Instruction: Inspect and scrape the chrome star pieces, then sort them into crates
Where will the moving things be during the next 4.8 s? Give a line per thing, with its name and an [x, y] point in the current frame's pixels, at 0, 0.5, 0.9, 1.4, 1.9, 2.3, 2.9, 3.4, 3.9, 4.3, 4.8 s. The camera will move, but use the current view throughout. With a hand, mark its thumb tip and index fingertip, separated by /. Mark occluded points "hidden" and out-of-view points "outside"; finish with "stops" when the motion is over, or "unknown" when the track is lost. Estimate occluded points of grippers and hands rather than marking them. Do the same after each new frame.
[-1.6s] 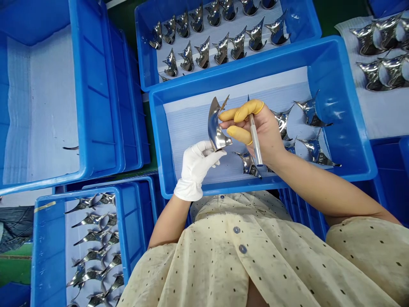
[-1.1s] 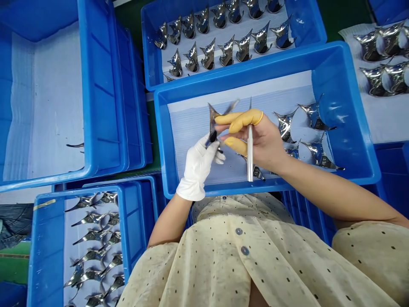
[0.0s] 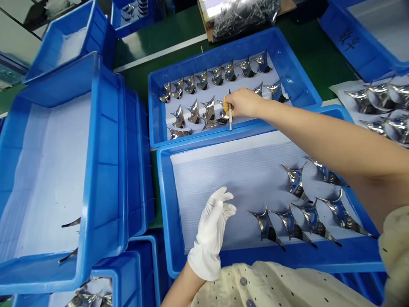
chrome star piece: [295, 180] [295, 180] [296, 185] [253, 253] [241, 243] [241, 243] [239, 239] [230, 241] [230, 240] [230, 240] [224, 245]
slim metal scraper: [230, 113] [240, 107] [288, 170] [302, 269] [281, 250] [279, 255] [278, 254] [278, 260] [273, 256] [271, 257] [279, 246]
left hand: [223, 197]/[224, 190] [226, 203]/[225, 192] [234, 222]/[232, 203] [254, 248]/[242, 222] [255, 241]/[236, 231] [259, 240]/[236, 225] [255, 239]/[236, 224] [229, 231]/[227, 219] [224, 235]/[224, 220] [225, 234]/[226, 221] [224, 239]/[224, 224]
right hand: [232, 113]/[227, 112] [233, 102]/[238, 102] [290, 170]/[288, 168] [261, 265]/[281, 250] [248, 252]/[256, 222] [248, 255]/[256, 226] [247, 254]/[256, 227] [241, 251]/[248, 237] [236, 254]/[237, 231] [237, 262]/[235, 233] [275, 239]/[250, 207]

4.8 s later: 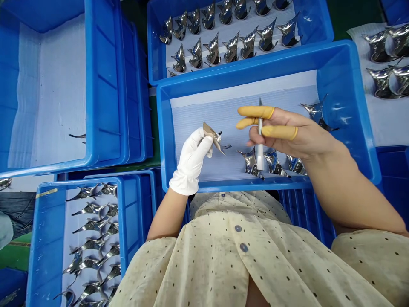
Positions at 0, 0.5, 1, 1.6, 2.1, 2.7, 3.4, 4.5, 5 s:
chrome star piece: [213, 137] [218, 144] [221, 144] [220, 146] [219, 145] [233, 128] [236, 129] hidden [83, 117]
slim metal scraper: [260, 141] hidden hidden hidden hidden [272, 113] [276, 118] [280, 141] [276, 133]
left hand: [214, 134]/[216, 140] [220, 139]/[221, 145] [223, 141]/[221, 147] [219, 136]/[219, 141] [215, 129]/[216, 139] [202, 126]/[229, 148] [235, 152]/[233, 148] unknown
right hand: [257, 133]/[240, 113] [229, 145]/[222, 139] [227, 145]/[222, 140] [227, 148]/[220, 146] [227, 148]/[222, 146] [244, 119]/[241, 114] [243, 109]/[241, 112] [255, 142]/[251, 139] [244, 151]/[245, 148]

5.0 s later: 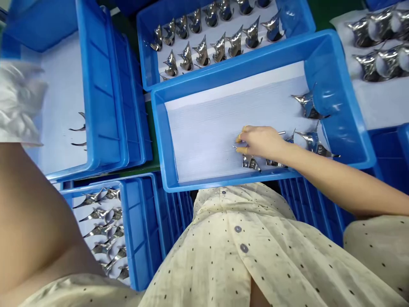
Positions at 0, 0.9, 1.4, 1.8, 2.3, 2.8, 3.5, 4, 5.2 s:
chrome star piece: [249, 159] [220, 113] [224, 119] [224, 117] [221, 122] [221, 121] [231, 110] [233, 109] [89, 106]
slim metal scraper: [265, 124] [255, 109] [254, 116] [254, 116] [257, 115] [256, 115] [263, 107] [273, 105] [299, 114]
right hand: [240, 146]/[241, 143] [226, 109]/[229, 111] [224, 118]/[224, 117] [225, 119]/[226, 118] [228, 115]/[226, 118] [228, 116]/[226, 115] [245, 93]/[236, 96] [244, 92]/[240, 92] [263, 111]/[260, 105]

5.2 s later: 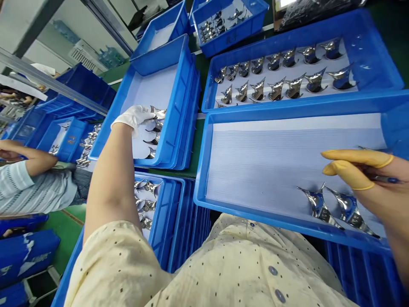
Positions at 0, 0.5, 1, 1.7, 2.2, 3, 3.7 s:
chrome star piece: [318, 205] [318, 205] [305, 189] [292, 154] [288, 161] [286, 147] [310, 147]
slim metal scraper: [382, 178] [389, 182] [322, 180] [331, 158] [328, 162] [332, 168] [345, 153]
right hand: [329, 162]/[325, 154] [343, 172]/[333, 166] [297, 179]/[296, 179] [292, 153]/[292, 151] [289, 157]/[288, 155] [289, 164]/[288, 152] [328, 132]/[310, 131]

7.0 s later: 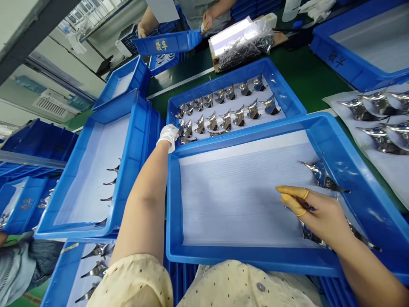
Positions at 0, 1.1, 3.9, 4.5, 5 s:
slim metal scraper: [305, 205] [303, 203] [408, 61] [318, 90] [332, 119]
shallow blue crate with white liner: [371, 41] [371, 41] hidden [222, 99] [221, 113]
left hand: [180, 125]/[178, 126] [190, 133]/[183, 135] unknown
right hand: [284, 195]/[276, 192] [282, 194]/[275, 190] [396, 53]/[385, 80] [299, 90]/[311, 98] [317, 129]/[326, 128]

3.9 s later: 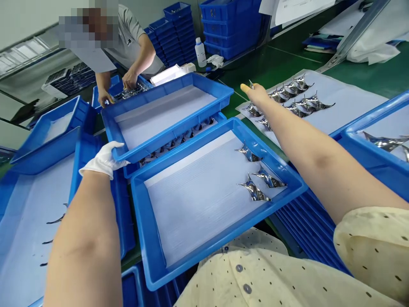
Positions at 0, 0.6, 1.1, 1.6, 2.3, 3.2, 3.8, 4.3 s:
chrome star piece: [248, 153] [248, 153] [248, 153] [233, 146] [189, 187] [187, 186] [181, 183] [189, 177]
slim metal scraper: [252, 85] [226, 103] [236, 118] [227, 136] [210, 172] [205, 175] [206, 181] [209, 170]
shallow blue crate with white liner: hidden [167, 119] [166, 128] stops
right hand: [244, 82]/[250, 94] [217, 105]/[224, 108] [231, 125]/[237, 124] [242, 153]/[243, 151] [189, 182]/[189, 176] [187, 183]/[186, 183] [185, 192]/[188, 189] [189, 174]/[190, 169]

